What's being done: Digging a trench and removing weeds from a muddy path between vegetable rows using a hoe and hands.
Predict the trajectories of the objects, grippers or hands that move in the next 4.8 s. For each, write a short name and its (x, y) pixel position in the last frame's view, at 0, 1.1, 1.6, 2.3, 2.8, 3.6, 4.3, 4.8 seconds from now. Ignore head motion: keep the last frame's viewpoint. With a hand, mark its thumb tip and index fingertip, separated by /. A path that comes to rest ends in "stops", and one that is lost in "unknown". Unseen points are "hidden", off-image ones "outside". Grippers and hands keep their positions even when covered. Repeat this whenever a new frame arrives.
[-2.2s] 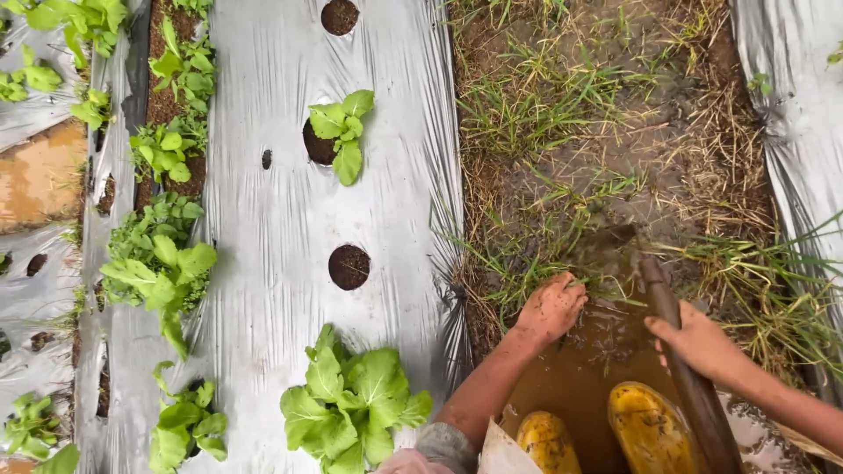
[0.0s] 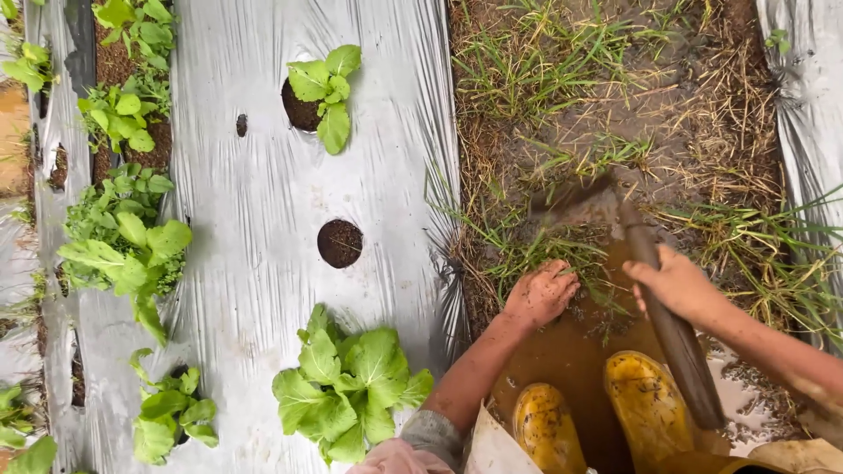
wooden-handled hand hoe: (645, 257) (679, 251) (652, 296) (683, 271) (673, 249) (677, 257) (683, 295) (661, 283)
bunch of grassy weeds: (560, 261) (570, 274) (578, 270) (585, 282) (573, 293) (571, 284) (576, 292) (579, 297)
left hand: (573, 288)/(574, 274) (568, 290)/(572, 281) (569, 293)/(577, 287) (571, 299)/(576, 292) (565, 316)/(575, 303) (561, 314)/(570, 300) (561, 308)/(557, 302) (552, 310)/(566, 298)
right hand: (628, 272)/(631, 258) (652, 277)/(661, 272) (636, 310)/(644, 301) (667, 294)/(671, 288) (654, 280)/(659, 277) (657, 291)/(659, 278) (676, 317)/(678, 315) (651, 307)/(654, 305)

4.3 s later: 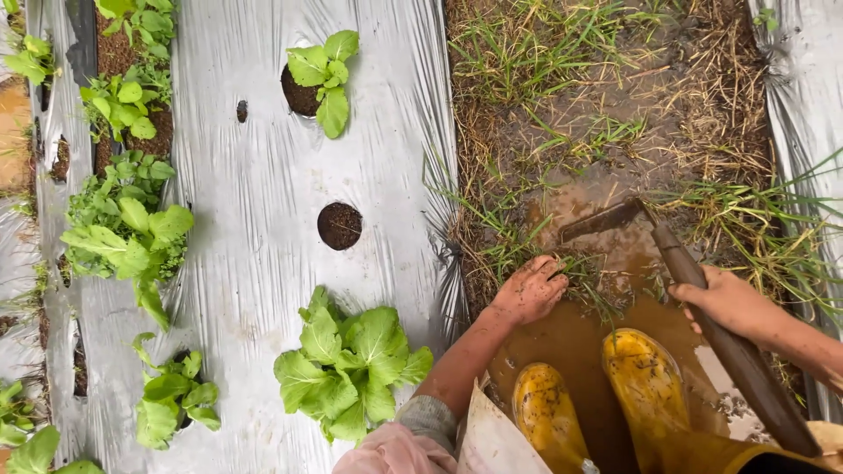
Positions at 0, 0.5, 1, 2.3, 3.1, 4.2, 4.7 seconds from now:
wooden-handled hand hoe: (682, 270) (661, 259) (684, 253) (697, 247) (619, 210) (585, 224) (600, 212)
bunch of grassy weeds: (577, 274) (581, 281) (590, 294) (585, 307) (554, 296) stops
left hand: (562, 291)/(559, 285) (554, 295)/(567, 283) (564, 317)/(573, 300) (567, 312)/(585, 293) (506, 265)/(508, 263) (517, 285)/(516, 255) (520, 275)/(518, 263)
right hand: (676, 291)/(678, 290) (651, 282)/(654, 281) (667, 277)/(672, 273) (677, 280)/(681, 275) (607, 232)/(611, 232) (576, 245)/(584, 238) (590, 235)/(591, 227)

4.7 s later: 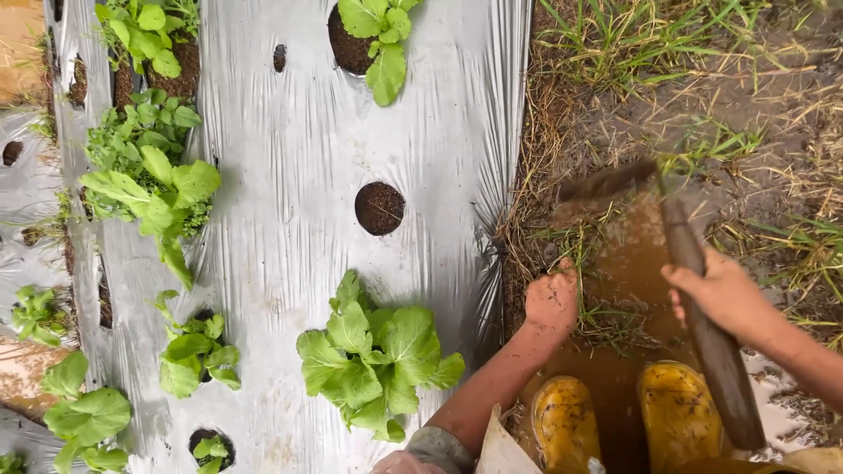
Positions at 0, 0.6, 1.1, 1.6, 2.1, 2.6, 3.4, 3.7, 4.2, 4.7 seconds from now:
wooden-handled hand hoe: (685, 250) (680, 268) (674, 283) (675, 272) (687, 252) (639, 303) (657, 271) (663, 276) (687, 274) (689, 288)
left hand: (560, 282)/(560, 270) (566, 284)/(571, 244) (565, 298)/(578, 275) (564, 305)/(575, 292) (568, 303)/(576, 299) (571, 309)/(578, 301) (569, 315)/(579, 303) stops
right hand: (667, 276)/(668, 263) (665, 289)/(670, 277) (662, 303)/(665, 298) (659, 293)/(661, 286) (661, 287)/(666, 280) (637, 313)/(642, 308) (644, 309)/(643, 285) (655, 310)/(656, 297) (665, 308)/(671, 294) (675, 313)/(676, 306)

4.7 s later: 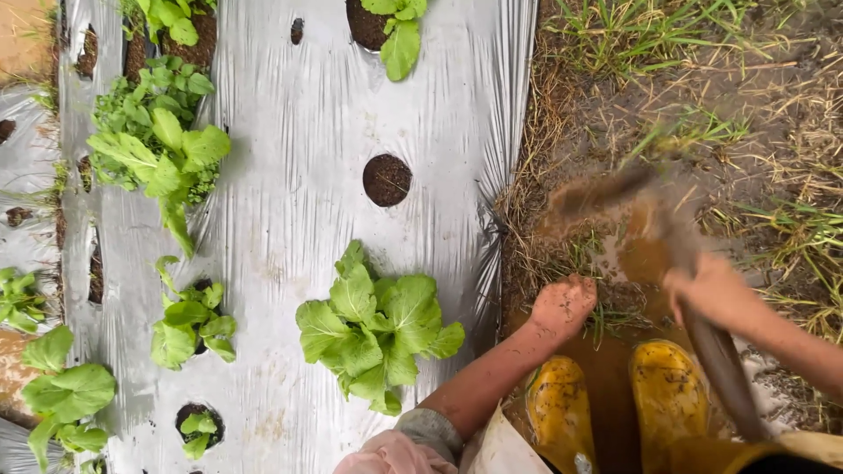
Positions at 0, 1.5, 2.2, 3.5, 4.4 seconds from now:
wooden-handled hand hoe: (685, 257) (674, 266) (722, 321) (692, 276) (646, 195)
bunch of grassy weeds: (606, 305) (607, 313) (613, 319) (560, 339) (560, 339)
left hand: (568, 303)/(579, 291) (580, 329)/(595, 315) (579, 318)/(577, 324) (542, 263)/(537, 231) (542, 263)/(551, 257)
right hand: (671, 280)/(672, 276) (666, 300)/(667, 292) (711, 342)/(718, 345) (673, 297)/(683, 300) (624, 225)/(631, 205)

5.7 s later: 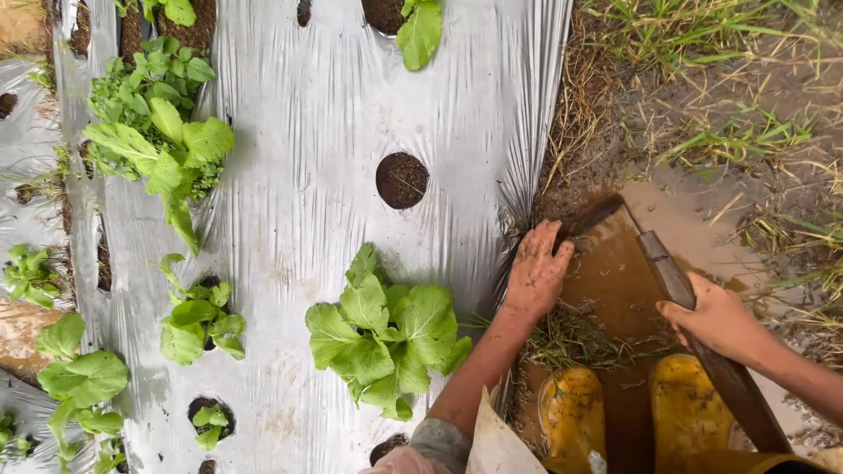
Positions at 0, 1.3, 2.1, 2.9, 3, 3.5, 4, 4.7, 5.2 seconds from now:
wooden-handled hand hoe: (673, 282) (666, 333) (717, 323) outside outside outside outside outside outside
bunch of grassy weeds: (573, 342) (590, 358) (607, 355) (609, 369) stops
left hand: (561, 259)/(567, 243) (587, 321)/(570, 310) (592, 368)/(574, 338) (657, 347)/(641, 341) (666, 333)/(664, 329) (641, 338)/(635, 336) (661, 348)/(655, 344) (658, 341)/(651, 341) (670, 343)/(666, 346)
right hand: (661, 303)/(678, 271) (663, 359)/(663, 338) (701, 345)/(711, 351) outside outside outside outside outside outside

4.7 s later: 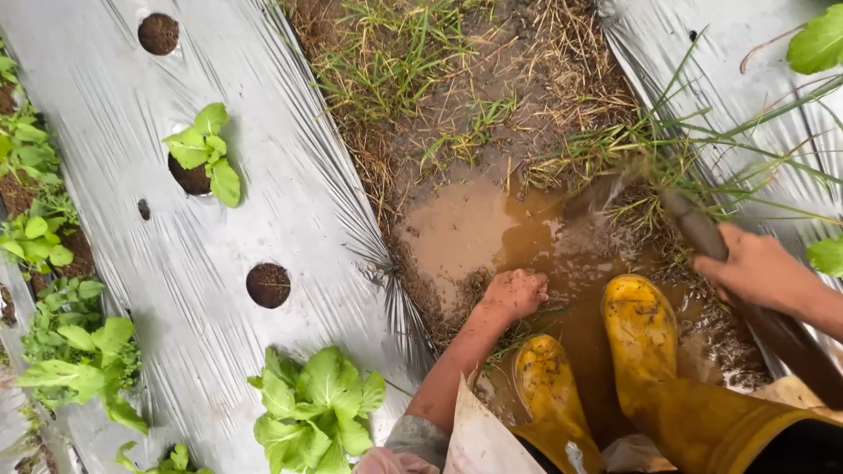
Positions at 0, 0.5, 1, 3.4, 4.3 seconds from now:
wooden-handled hand hoe: (701, 233) (709, 240) outside (819, 297) (800, 310)
left hand: (539, 292)/(538, 294) (544, 288)/(545, 292) (672, 270)/(721, 276) (632, 256)/(651, 238) (615, 259)/(646, 238)
right hand: (699, 270)/(707, 264) (708, 269)/(724, 257) outside (809, 340)/(824, 340) (807, 362)/(833, 363)

